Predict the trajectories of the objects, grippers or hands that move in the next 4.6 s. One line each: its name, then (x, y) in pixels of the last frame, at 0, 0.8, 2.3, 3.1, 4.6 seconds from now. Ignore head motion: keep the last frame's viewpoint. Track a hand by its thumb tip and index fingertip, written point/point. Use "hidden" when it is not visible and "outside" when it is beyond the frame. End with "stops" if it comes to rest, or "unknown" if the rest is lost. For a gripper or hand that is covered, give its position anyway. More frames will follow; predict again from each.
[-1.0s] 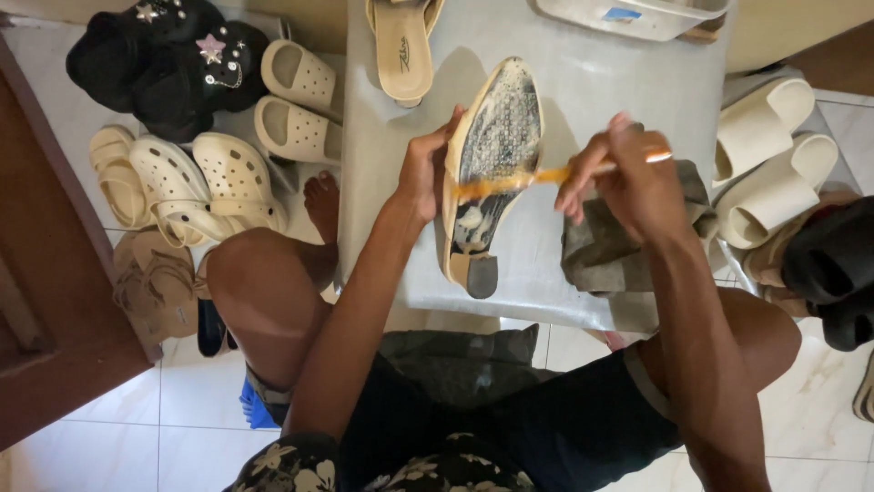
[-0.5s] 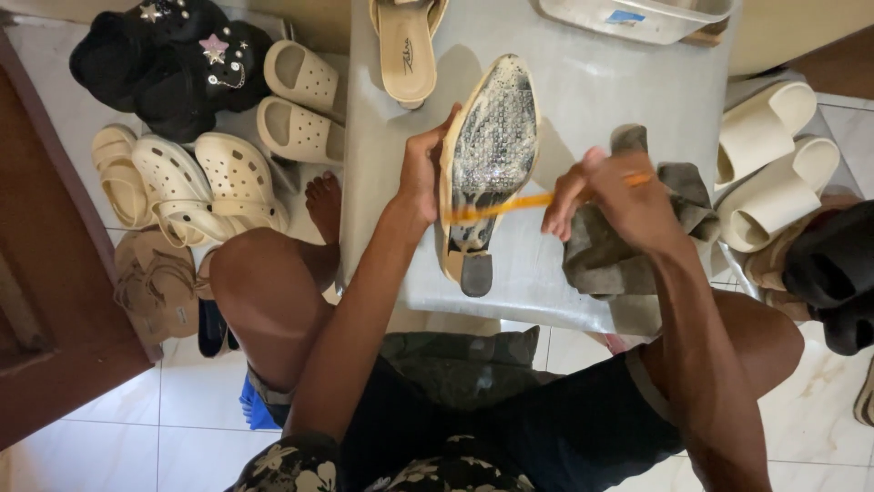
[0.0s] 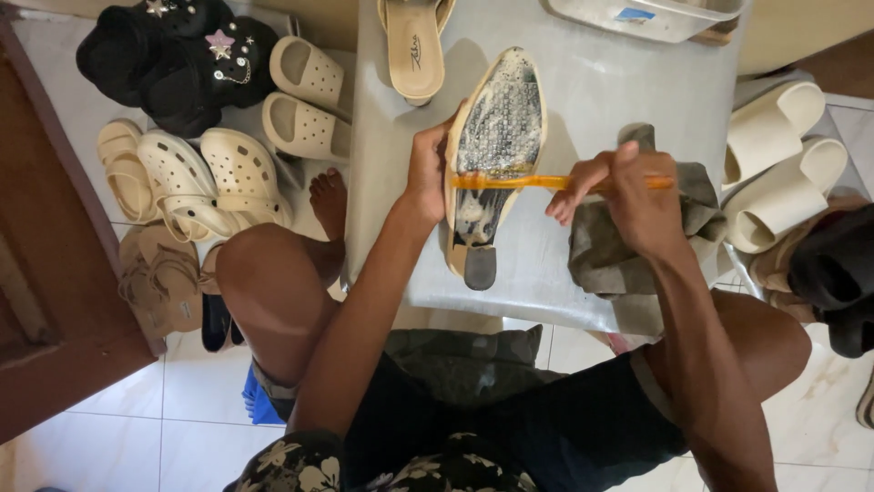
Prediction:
beige heeled shoe with soapy black sole: (493, 160) (500, 158) (495, 154) (496, 121) (513, 105)
orange toothbrush: (557, 182) (561, 196) (574, 193) (549, 201) (566, 192)
left hand: (471, 112)/(492, 101) (478, 110)/(500, 108) (460, 122)/(483, 96) (464, 94)/(508, 37) (484, 68)/(529, 42)
right hand: (615, 142)/(565, 209) (608, 158)/(568, 222) (635, 154)/(585, 214) (592, 154)/(550, 216) (628, 156)/(574, 208)

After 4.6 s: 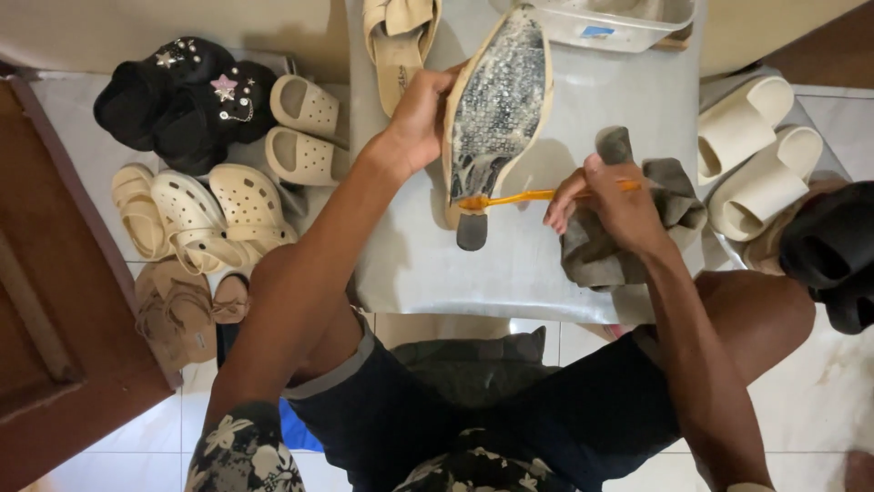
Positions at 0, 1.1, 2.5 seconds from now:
orange toothbrush: (549, 194) (580, 177) (579, 200)
left hand: (464, 90)/(503, 64) (476, 60)/(480, 81) (468, 35)/(509, 62)
right hand: (599, 156)/(558, 209) (644, 154)/(582, 197) (623, 164)/(581, 209)

